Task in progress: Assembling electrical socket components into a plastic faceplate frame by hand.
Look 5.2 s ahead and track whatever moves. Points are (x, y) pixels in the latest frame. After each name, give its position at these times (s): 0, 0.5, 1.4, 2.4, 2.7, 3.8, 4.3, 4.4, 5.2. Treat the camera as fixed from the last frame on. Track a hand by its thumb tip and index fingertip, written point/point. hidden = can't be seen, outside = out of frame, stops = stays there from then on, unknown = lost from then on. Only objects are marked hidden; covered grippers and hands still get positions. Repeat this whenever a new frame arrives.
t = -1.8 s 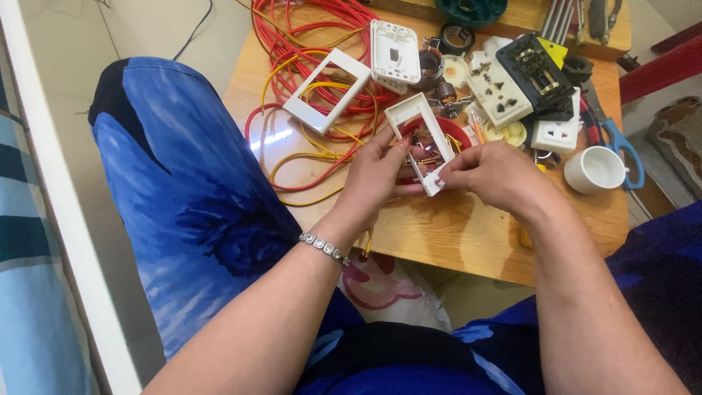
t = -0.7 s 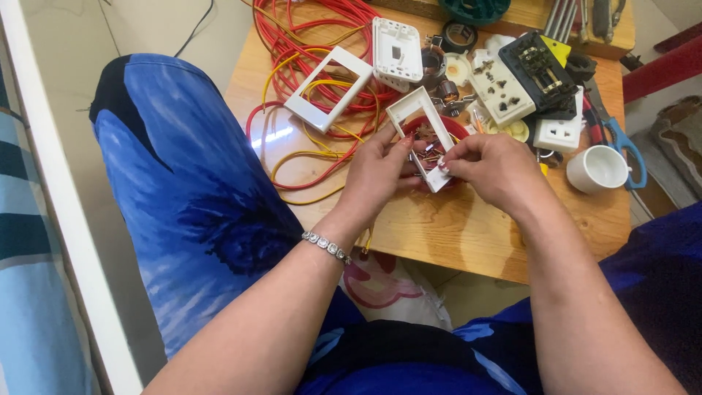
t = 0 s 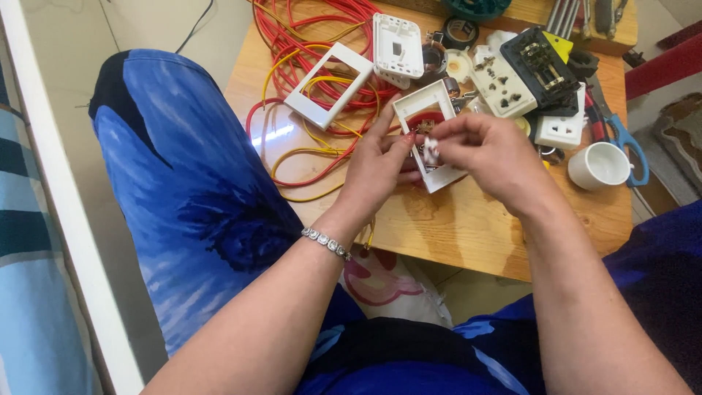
white rectangular plastic faceplate frame: (429, 136) (454, 147) (418, 111) (437, 130) (443, 138) (455, 139) (447, 141) (446, 141) (453, 140)
small white wad of tissue: (430, 148) (428, 129) (422, 162) (419, 123) (420, 127) (448, 115) (432, 126) (431, 126) (456, 118)
left hand: (408, 138)/(394, 99) (421, 132)/(420, 100) (377, 107)/(377, 93) (408, 126)/(419, 116) (403, 120)/(418, 122) (451, 151)/(434, 109) (442, 140)/(435, 116) (442, 140)/(436, 115) (442, 148)/(433, 114)
right hand: (436, 153)/(436, 134) (431, 132)/(421, 118) (434, 162)/(427, 158) (428, 134)/(421, 114) (429, 133)/(424, 117) (464, 123)/(454, 109) (444, 130)/(435, 118) (442, 131)/(437, 120) (467, 119)/(463, 114)

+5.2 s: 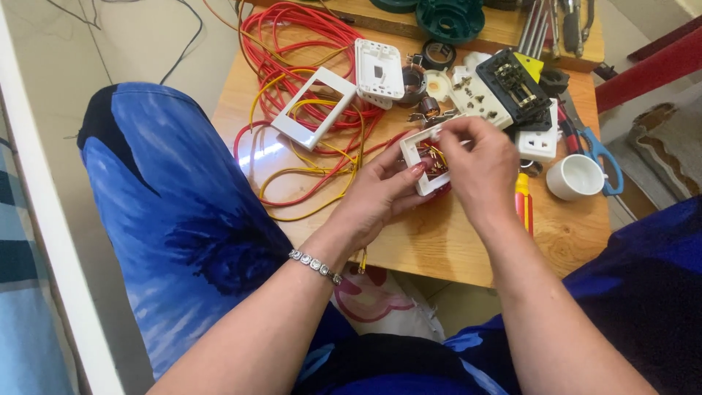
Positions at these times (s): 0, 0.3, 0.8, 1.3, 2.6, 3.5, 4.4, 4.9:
white rectangular plastic faceplate frame: (434, 157) (434, 155) (437, 161) (430, 164) (413, 167) stops
small white wad of tissue: (437, 136) (433, 135) (455, 129) (430, 137) (420, 135) (408, 135) (415, 134) (410, 133)
left hand: (423, 165)/(415, 132) (421, 166)/(412, 129) (424, 173)/(414, 134) (395, 132)/(436, 147) (392, 136)/(410, 136) (392, 140)/(396, 147) (395, 141)/(402, 141) (398, 142)/(412, 143)
right hand: (447, 137)/(443, 131) (442, 137)/(441, 131) (464, 135)/(464, 132) (439, 147)/(432, 139) (427, 138)/(422, 128) (419, 143)/(408, 128) (421, 142)/(416, 132) (417, 140)/(410, 129)

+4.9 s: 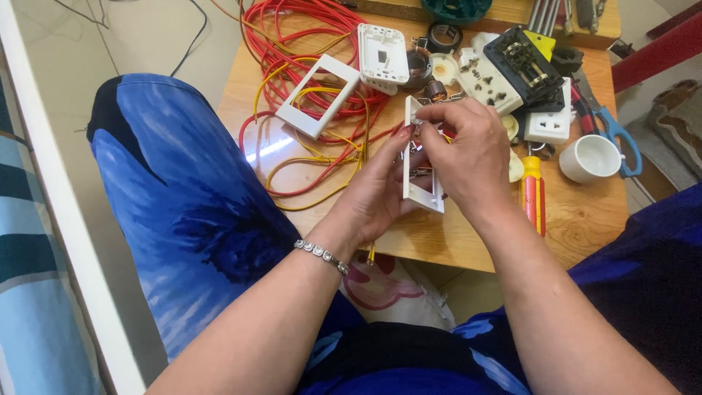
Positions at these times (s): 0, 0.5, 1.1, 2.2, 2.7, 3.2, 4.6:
white rectangular plastic faceplate frame: (422, 155) (422, 152) (423, 154) (418, 148) (403, 141) (402, 136) (390, 123)
small white wad of tissue: (417, 121) (423, 118) (418, 120) (421, 125) (424, 126) (411, 137) (400, 139)
left hand: (405, 130)/(419, 131) (407, 130)/(417, 127) (408, 133)/(416, 124) (400, 126)/(414, 122) (385, 114)/(397, 110) (398, 114)/(395, 88) (372, 105)/(378, 90)
right hand: (424, 128)/(417, 117) (430, 124)/(424, 115) (426, 129)/(420, 118) (426, 131)/(423, 123) (431, 132)/(427, 124) (419, 143)/(414, 135) (411, 144)/(406, 134)

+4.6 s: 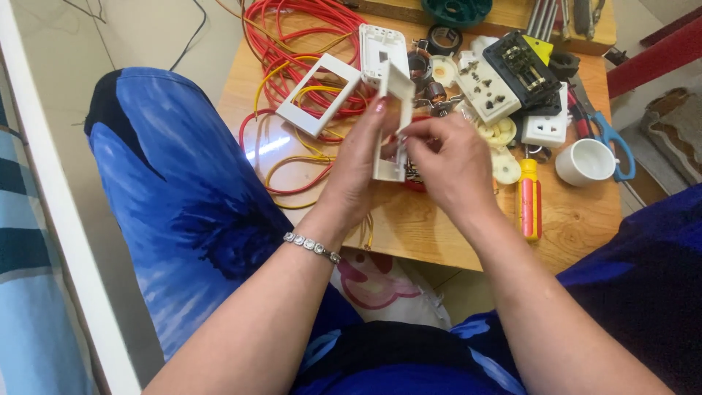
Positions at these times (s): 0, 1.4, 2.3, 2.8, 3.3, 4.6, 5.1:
white rectangular plastic faceplate frame: (394, 122) (388, 126) (404, 148) (403, 146) (399, 142) (416, 141) (415, 142)
small white wad of tissue: (403, 138) (407, 119) (410, 119) (406, 125) (447, 130) (461, 156) (455, 157)
left hand: (377, 102)/(382, 88) (377, 94)/(373, 73) (393, 109)/(403, 98) (391, 123)/(403, 103) (394, 125)/(403, 100) (413, 116)/(427, 113) (415, 122)/(419, 120)
right hand: (413, 143)/(408, 133) (417, 125)/(405, 119) (419, 127)/(392, 126) (411, 132)/(390, 138) (441, 134)/(441, 115) (444, 142)/(462, 140) (440, 143)/(455, 145)

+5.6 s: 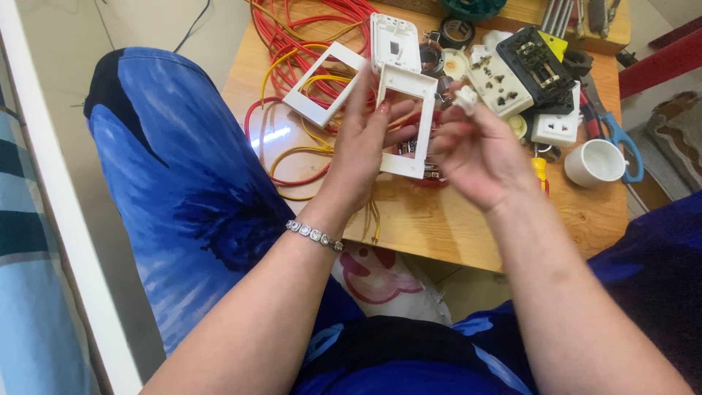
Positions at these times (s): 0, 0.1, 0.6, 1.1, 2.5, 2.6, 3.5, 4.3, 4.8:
white rectangular plastic faceplate frame: (404, 121) (403, 119) (417, 127) (417, 129) (406, 115) (401, 112) (405, 98) (399, 96) (395, 100)
small white wad of tissue: (465, 100) (462, 101) (429, 119) (433, 124) (413, 139) (406, 146) (399, 152) (412, 146) (398, 144)
left hand: (388, 108)/(373, 61) (382, 104)/(368, 66) (407, 113)/(405, 79) (409, 114)/(404, 82) (405, 104)/(397, 67) (398, 110)/(392, 71) (390, 97)/(385, 55) (384, 92)/(382, 54) (382, 98)/(379, 62)
right hand: (468, 96)/(456, 84) (477, 99)/(475, 88) (442, 120)/(439, 112) (438, 128)/(443, 121) (420, 141)/(421, 132) (415, 150)/(416, 144) (409, 152)/(403, 155) (421, 149)/(417, 148) (408, 148)/(405, 144)

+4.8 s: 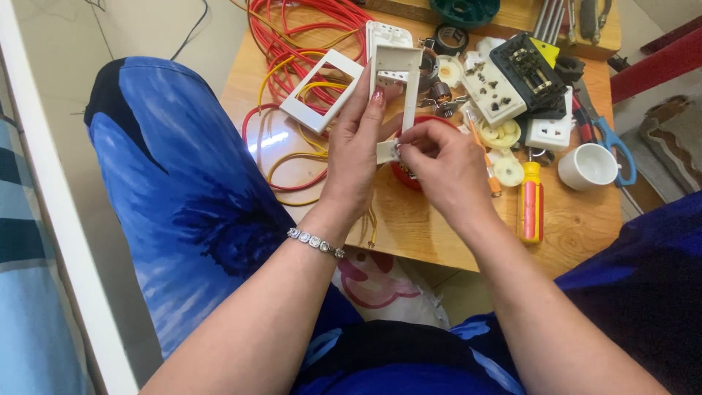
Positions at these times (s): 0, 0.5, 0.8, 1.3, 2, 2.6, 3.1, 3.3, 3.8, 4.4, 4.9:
small white wad of tissue: (396, 147) (386, 152) (393, 143) (386, 143) (392, 135) (391, 139) (403, 134) (388, 153) (388, 153) (378, 149) (385, 153)
right hand: (407, 151)/(403, 147) (396, 157)/(393, 151) (403, 151)/(403, 150) (394, 150)/(396, 149) (400, 143)/(403, 145) (397, 142)/(397, 143) (413, 139)/(414, 141) (398, 155)/(396, 156) (399, 158)/(390, 145) (390, 155)/(385, 145) (394, 155)/(394, 155)

